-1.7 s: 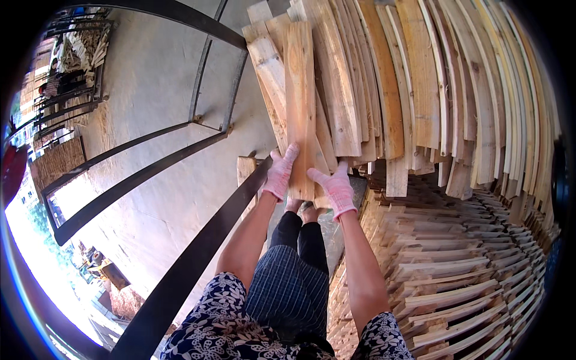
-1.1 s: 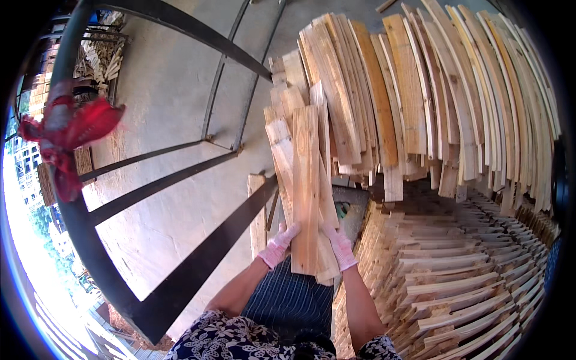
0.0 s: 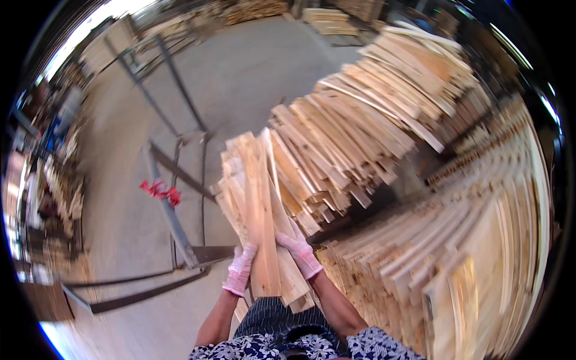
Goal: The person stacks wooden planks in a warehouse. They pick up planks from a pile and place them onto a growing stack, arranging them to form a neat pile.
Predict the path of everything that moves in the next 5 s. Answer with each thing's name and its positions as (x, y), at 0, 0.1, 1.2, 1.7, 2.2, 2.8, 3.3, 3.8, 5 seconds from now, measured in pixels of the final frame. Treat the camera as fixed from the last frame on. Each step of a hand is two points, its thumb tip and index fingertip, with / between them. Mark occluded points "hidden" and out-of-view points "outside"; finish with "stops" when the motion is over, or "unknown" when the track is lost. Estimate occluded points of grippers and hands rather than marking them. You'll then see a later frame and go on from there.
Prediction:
bundle of pale wooden planks: (256, 214) (275, 182) (468, 338) (458, 346) (457, 343) (458, 334) (469, 317) (477, 314) hidden
reddish-tan wooden plank: (260, 211) (273, 176) outside (461, 358) outside outside outside stops
wide pale wooden plank: hidden hidden hidden hidden hidden hidden (455, 347) outside hidden
left hand: (251, 245)/(248, 243) (255, 228)/(252, 218) outside/(486, 333) (465, 357)/(484, 328) (454, 356)/(484, 325) (477, 341)/(498, 308) (482, 333)/(503, 302) (463, 331)/(490, 303) unknown
right hand: (278, 235)/(283, 218) (292, 223)/(303, 198) outside/(471, 353) (496, 313)/(508, 308) outside (483, 338)/(491, 333) (496, 304)/(502, 299) (489, 342)/(500, 331) outside

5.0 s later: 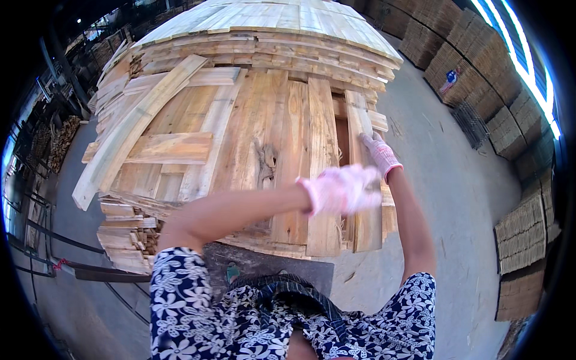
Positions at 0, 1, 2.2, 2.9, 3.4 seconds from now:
pale wooden plank: (364, 162) (352, 145) (347, 151) stops
narrow whitish wooden plank: (135, 124) (135, 124) (193, 126) (390, 160) (374, 163)
narrow tan wooden plank: (144, 129) (144, 129) (144, 129) (152, 112) (260, 136)
left hand: (379, 205)/(370, 180) (328, 233)/(344, 206) (153, 201)/(153, 157) (141, 124)/(141, 97) (289, 97)/(280, 91)
right hand: (365, 134)/(366, 133) (370, 123)/(368, 100) (189, 77)/(198, 90) (374, 151)/(392, 126) (363, 124)/(368, 121)

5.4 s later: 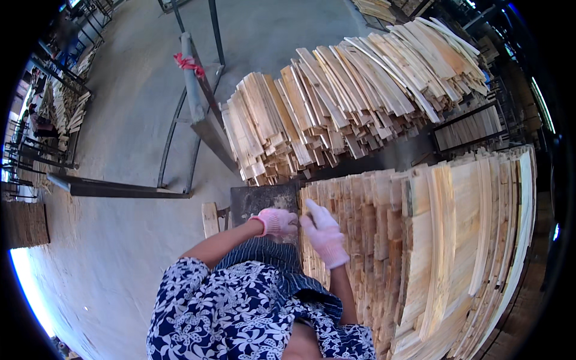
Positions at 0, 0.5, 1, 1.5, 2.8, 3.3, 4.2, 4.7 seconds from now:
thick bundle of tan planks: (263, 112) (263, 112) (263, 112) (261, 114) (259, 133) (266, 152) (346, 53) (472, 194)
orange-yellow wooden plank: (283, 108) (283, 108) (283, 108) (278, 110) (276, 126) (280, 145) (382, 53) (489, 222)
left hand: (296, 229)/(291, 223) (291, 178)/(287, 179) (278, 134)/(261, 135) (272, 133)/(247, 129) (261, 151)/(248, 156) (267, 164)/(253, 172) (293, 93)/(292, 60) (447, 191)/(444, 172)
right hand: (305, 218)/(310, 201) (281, 175)/(283, 177) (306, 162)/(311, 166) (296, 146)/(285, 156) (280, 155)/(277, 160) (292, 177)/(285, 182) (360, 74)/(365, 71) (479, 239)/(475, 221)

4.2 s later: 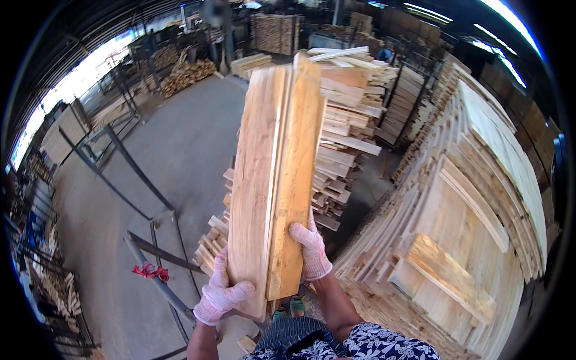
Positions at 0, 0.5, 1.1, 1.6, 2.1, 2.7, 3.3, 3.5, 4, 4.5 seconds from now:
thick bundle of tan planks: (265, 184) (455, 256) (447, 243) (432, 226) (432, 223) (452, 267) (447, 264) (441, 261) (458, 266) (458, 248)
orange-yellow wooden plank: (297, 175) (478, 265) (488, 289) (488, 289) (488, 289) (485, 282) (505, 311) (503, 313) (521, 292) (516, 276)
pinkish wooden plank: hidden hidden (506, 319) (503, 327) (507, 332) (507, 332) (507, 332) (507, 332) (507, 332) hidden
left hand: (254, 288)/(229, 243) (421, 309)/(417, 259) (474, 266)/(472, 227) (464, 260)/(469, 220) (463, 247)/(459, 200) (475, 269)/(484, 232) (459, 288)/(466, 249) (446, 303)/(458, 266) (471, 298)/(480, 268) (478, 280)/(483, 246)
right hand: (294, 227)/(294, 200) (477, 271)/(467, 251) (500, 319)/(509, 303) (511, 318)/(512, 315) (511, 305)/(517, 295) (490, 251)/(491, 239) (498, 325)/(512, 301) (501, 316)/(512, 297) (511, 302)/(520, 277) (510, 285)/(513, 265)

